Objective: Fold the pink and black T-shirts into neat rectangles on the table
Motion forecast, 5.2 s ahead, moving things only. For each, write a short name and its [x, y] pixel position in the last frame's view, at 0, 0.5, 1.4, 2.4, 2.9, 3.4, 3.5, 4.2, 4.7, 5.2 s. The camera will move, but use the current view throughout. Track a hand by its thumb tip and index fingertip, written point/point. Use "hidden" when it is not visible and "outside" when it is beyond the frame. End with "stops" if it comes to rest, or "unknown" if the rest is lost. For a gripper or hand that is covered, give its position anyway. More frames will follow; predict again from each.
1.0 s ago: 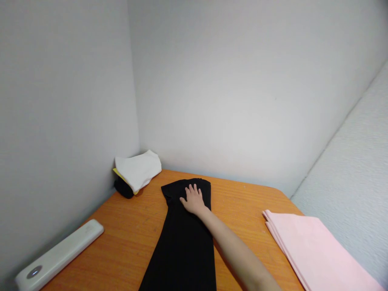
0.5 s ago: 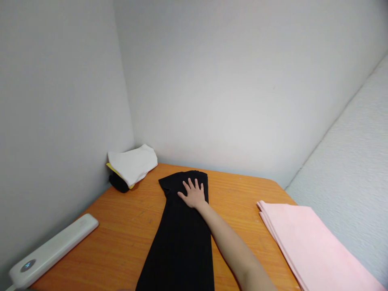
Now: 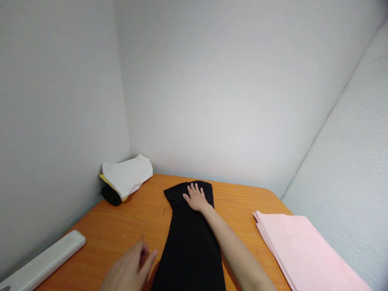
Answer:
black T-shirt: [190, 236] [189, 222] [188, 219] [193, 219] [196, 220] [194, 221] [194, 222] [193, 223] [195, 221] [195, 226]
left hand: [153, 251]/[149, 261] [164, 188]/[161, 192] [170, 184]/[169, 185] [194, 188]/[192, 191] [183, 214]/[184, 200] [178, 213]/[183, 208] [176, 214]/[183, 210] [176, 215]/[184, 217] [176, 215]/[186, 210] [174, 218]/[187, 211]
right hand: [184, 195]/[188, 187] [182, 197]/[186, 188] [178, 208]/[186, 189] [192, 211]/[191, 195] [198, 191]/[201, 186] unknown

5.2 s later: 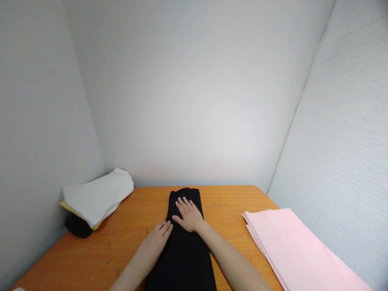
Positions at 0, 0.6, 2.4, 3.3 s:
black T-shirt: [183, 242] outside outside [187, 290]
left hand: [158, 240]/[174, 227] [163, 273]/[175, 250] outside [167, 229]/[167, 224]
right hand: [173, 217]/[176, 202] [185, 284]/[181, 245] outside [213, 238]/[211, 223]

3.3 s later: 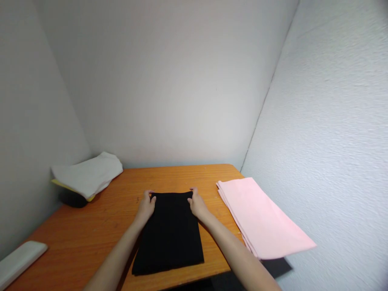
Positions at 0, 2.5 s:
black T-shirt: [170, 232] [238, 239]
left hand: [154, 196]/[154, 192] [217, 211]/[209, 200]
right hand: [190, 199]/[190, 189] [288, 261]/[283, 248]

